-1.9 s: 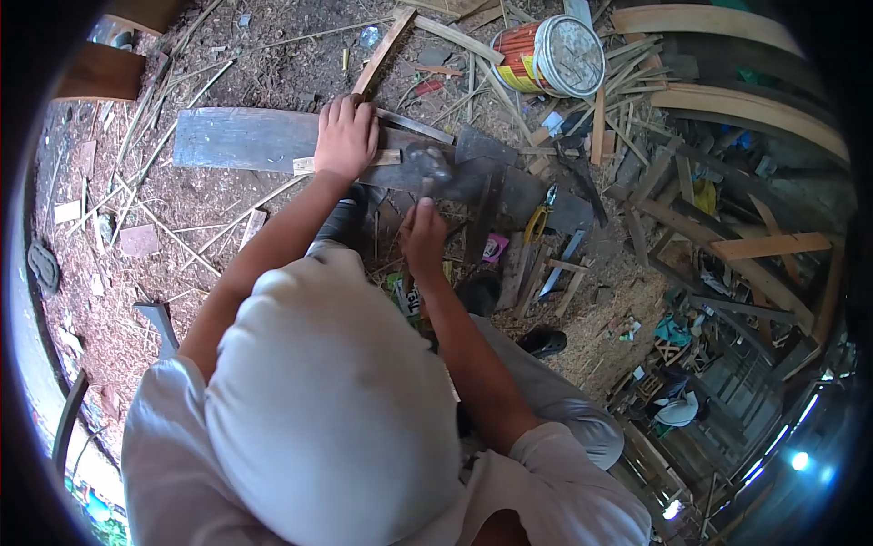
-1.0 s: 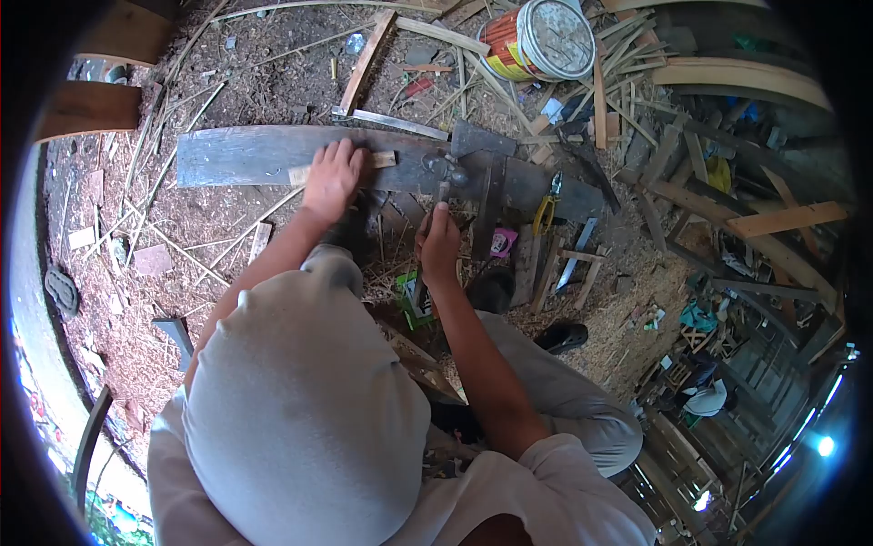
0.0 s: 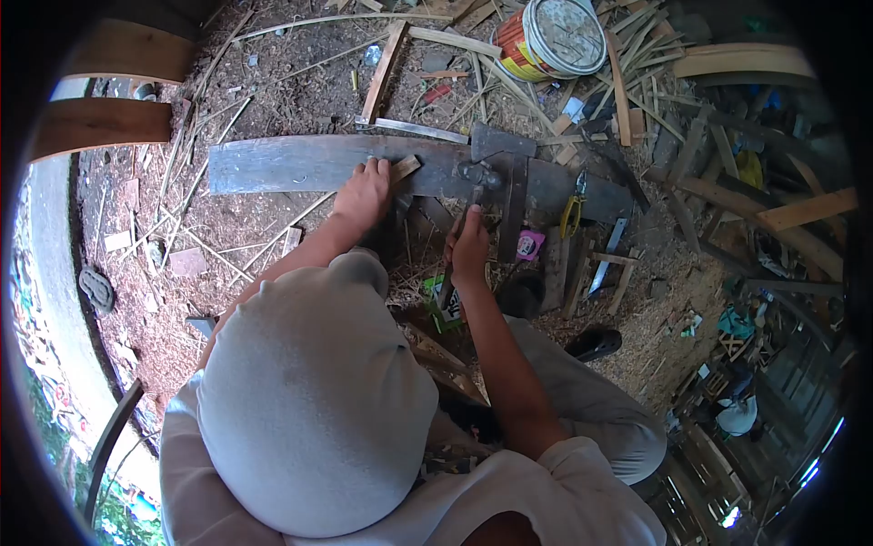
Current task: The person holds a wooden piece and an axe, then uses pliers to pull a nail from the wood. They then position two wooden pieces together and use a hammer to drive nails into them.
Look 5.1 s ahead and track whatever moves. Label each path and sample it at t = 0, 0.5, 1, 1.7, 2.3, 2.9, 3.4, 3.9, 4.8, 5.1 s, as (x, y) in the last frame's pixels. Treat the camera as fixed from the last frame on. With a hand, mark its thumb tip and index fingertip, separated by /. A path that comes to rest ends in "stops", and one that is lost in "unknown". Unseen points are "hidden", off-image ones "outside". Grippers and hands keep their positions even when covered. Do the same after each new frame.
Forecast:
ball-peen hammer: (475, 203) (489, 202) (479, 195) (480, 191) (470, 185) (454, 184) (426, 177) (420, 178) (420, 176) (409, 178)
short pale wooden stick: (378, 186) (372, 158) (380, 151) (366, 147) (372, 142) (358, 128) (357, 123) (353, 126) (350, 124) (346, 137)
left hand: (380, 181)/(380, 167) (387, 125)/(397, 135) (388, 121)/(413, 129) (393, 146)/(390, 130) (367, 135)/(341, 136) (360, 94)/(340, 93) (329, 92)/(355, 98) (337, 100)/(362, 106) (334, 109)/(357, 109) (338, 132)/(360, 120)
right hand: (478, 204)/(458, 226) (489, 203)/(467, 225) (480, 197)/(457, 219) (483, 190)/(461, 216) (471, 184)/(456, 214) (456, 186)/(444, 216) (427, 178)/(421, 208) (415, 180)/(413, 200) (418, 177)/(415, 207) (410, 178)/(410, 209)

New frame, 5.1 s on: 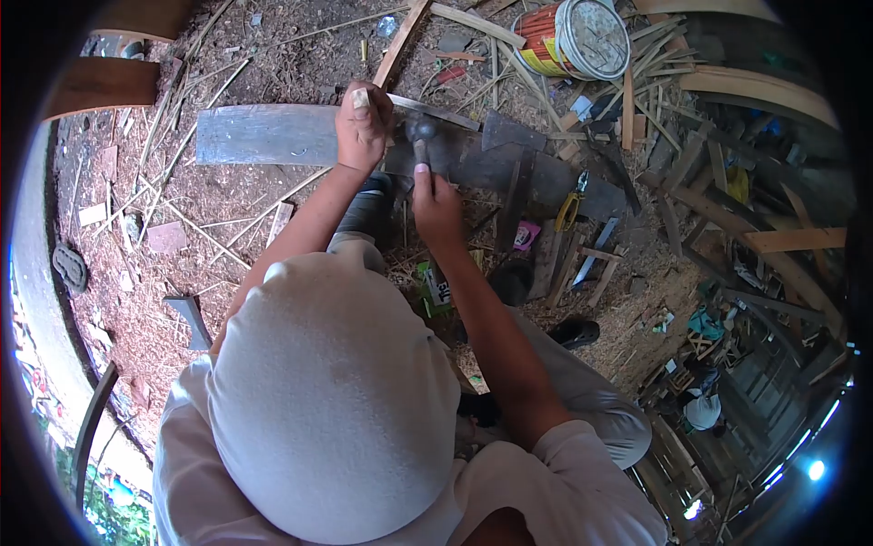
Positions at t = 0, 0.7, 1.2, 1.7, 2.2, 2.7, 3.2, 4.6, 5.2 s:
ball-peen hammer: (421, 162) (421, 179) (422, 175) (439, 180) (419, 164) (420, 163) (421, 162) hidden (446, 163)
short pale wooden stick: (366, 113) (372, 153) (377, 151) (370, 97) (374, 90) (376, 87) (377, 88) (396, 72) (449, 92)
left hand: (362, 108)/(379, 96) (371, 163)/(383, 136) (378, 162)/(391, 136) (354, 33)/(365, 52) (376, 41)/(368, 49) (381, 40)/(374, 50) (384, 41)/(378, 50) (359, 15)/(381, 22) (413, 45)/(396, 46)
right hand: (423, 163)/(419, 194) (421, 182)/(414, 197) (421, 179)/(414, 190) (440, 182)/(427, 209) (418, 164)/(415, 183) (418, 163)/(413, 179) (418, 163)/(414, 176) (416, 121)/(440, 96) (471, 133)/(468, 132)

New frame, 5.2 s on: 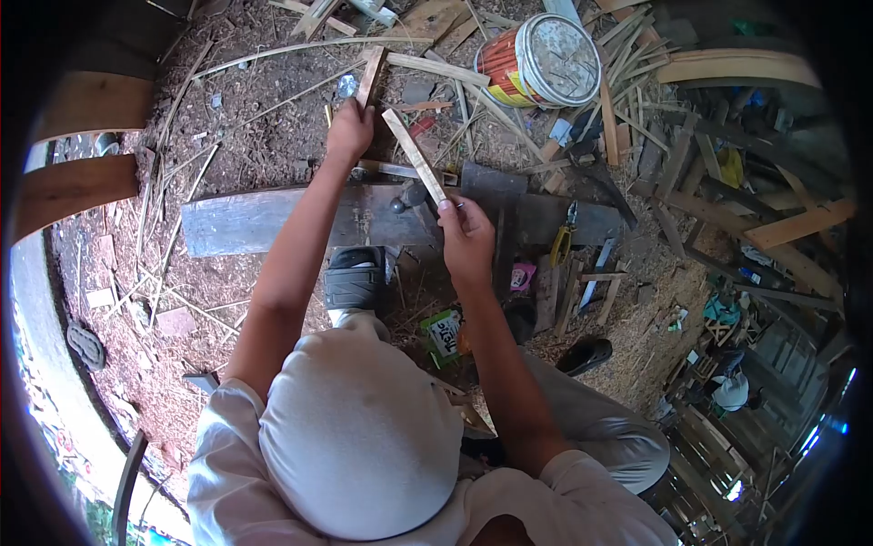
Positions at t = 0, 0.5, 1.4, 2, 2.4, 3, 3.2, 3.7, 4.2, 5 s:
short pale wooden stick: (416, 158) (608, 140) (654, 461) (645, 457) (664, 437) (675, 470) (675, 463) (679, 457) (709, 425) (700, 456)
U-shaped wooden frame: (364, 98) (290, 103) outside (657, 492) outside outside outside (664, 514) outside (658, 496)
left hand: (374, 104)/(359, 108) (317, 59)/(328, 73) (591, 384)/(630, 347) (705, 268)/(679, 271) (764, 469)/(741, 399) (668, 475)/(696, 457) (685, 459)/(713, 442) (677, 417)/(719, 394) (767, 451)/(806, 441) (661, 437)/(673, 402)
right hand: (446, 199)/(443, 196) (645, 249)/(638, 218) (732, 446)/(714, 429) (691, 438)/(691, 415) (717, 416)/(710, 394) (718, 461)/(722, 435) (716, 456)/(720, 426) (718, 448)/(721, 426) (719, 432)/(735, 400) (690, 459)/(718, 451)

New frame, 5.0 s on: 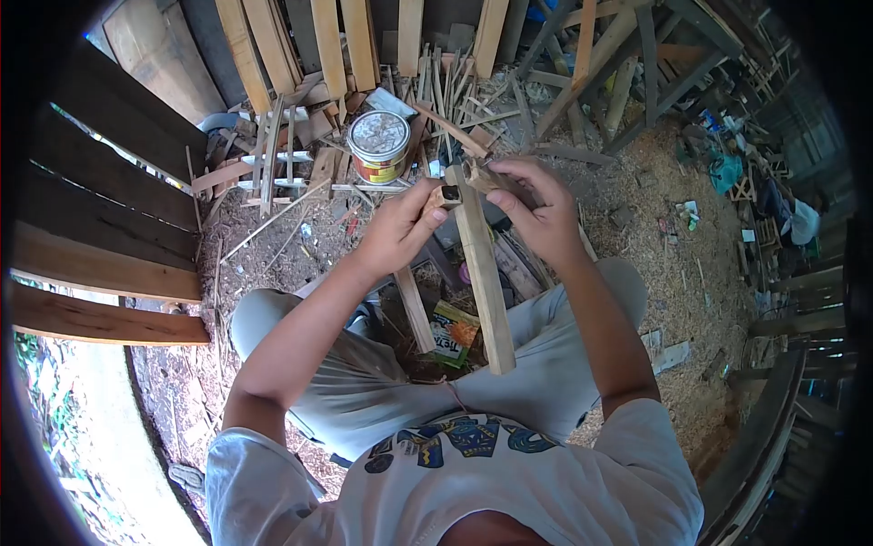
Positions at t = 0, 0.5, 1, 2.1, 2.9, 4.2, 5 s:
short pale wooden stick: (488, 182) (473, 192) (471, 193) (473, 200) (479, 207) (471, 198) (476, 204)
left hand: (444, 207)/(441, 190) (441, 204)/(434, 189) (438, 203)/(430, 176) (438, 205)/(430, 174) (444, 209)/(435, 183) (445, 206)/(434, 186) (443, 206)/(432, 177)
right hand: (492, 193)/(494, 162) (476, 200)/(477, 173) (473, 201)/(474, 173) (470, 206)/(472, 179) (469, 214)/(471, 193) stops

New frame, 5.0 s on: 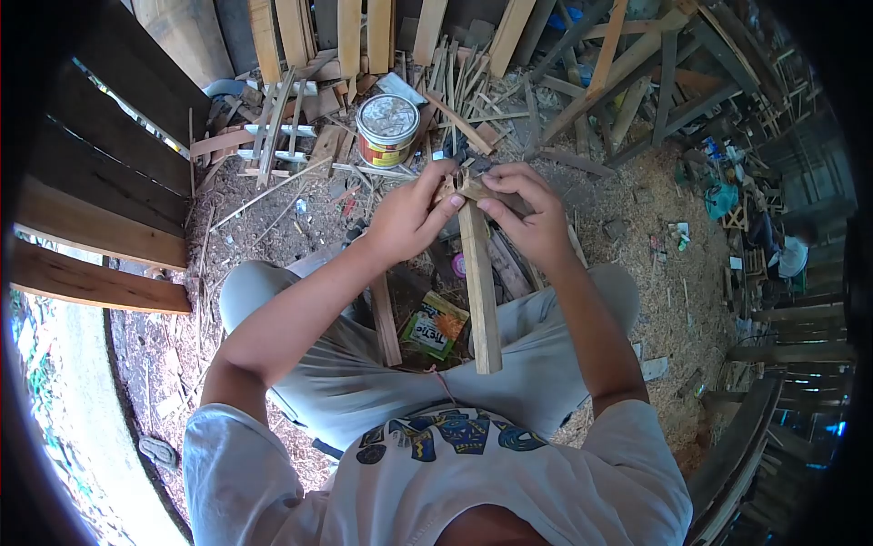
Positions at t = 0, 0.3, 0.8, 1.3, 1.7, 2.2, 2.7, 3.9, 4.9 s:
short pale wooden stick: (494, 197) (491, 199) (490, 207) (487, 205) (426, 135) (318, 202) (321, 219) (341, 220) (357, 205)
U-shaped wooden frame: (467, 227) (463, 230) (461, 234) (458, 234) (407, 186) (326, 241) (320, 259) (330, 255) (343, 245)
left hand: (460, 194)/(451, 164) (456, 196)/(446, 168) (454, 203)/(447, 176) (450, 202)/(446, 172) (398, 145)/(399, 131) (305, 223)/(303, 201) (303, 246)/(297, 230) (321, 239)/(306, 227) (334, 231)/(319, 220)
right hand: (483, 199)/(490, 183) (479, 203)/(487, 187) (479, 211)/(484, 196) (476, 210)/(480, 191) (422, 141)/(420, 118) (310, 211)/(302, 199) (308, 238)/(297, 229) (376, 237)/(376, 221) (443, 280)/(451, 289)

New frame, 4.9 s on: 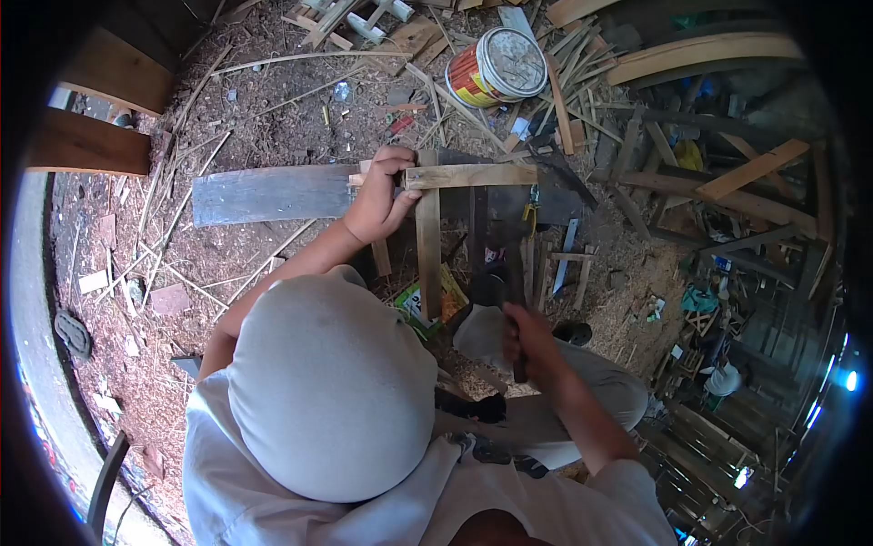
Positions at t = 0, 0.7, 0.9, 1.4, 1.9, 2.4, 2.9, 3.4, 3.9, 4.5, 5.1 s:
ball-peen hammer: (516, 280) (482, 241) (479, 238) (491, 241) (480, 238) (479, 244) (476, 245) (471, 238) (500, 247) (500, 247) (464, 238)
left hand: (418, 187)/(406, 162) (427, 184)/(417, 161) stops
right hand: (507, 304)/(511, 317) (489, 284)/(472, 303) (490, 278)/(470, 299) (491, 279)/(470, 302) (485, 276)/(469, 300) (492, 283)/(469, 299) (479, 285)/(457, 306) (475, 281)/(459, 307) (503, 290)/(472, 306) (489, 292)/(466, 311) (484, 283)/(460, 308)

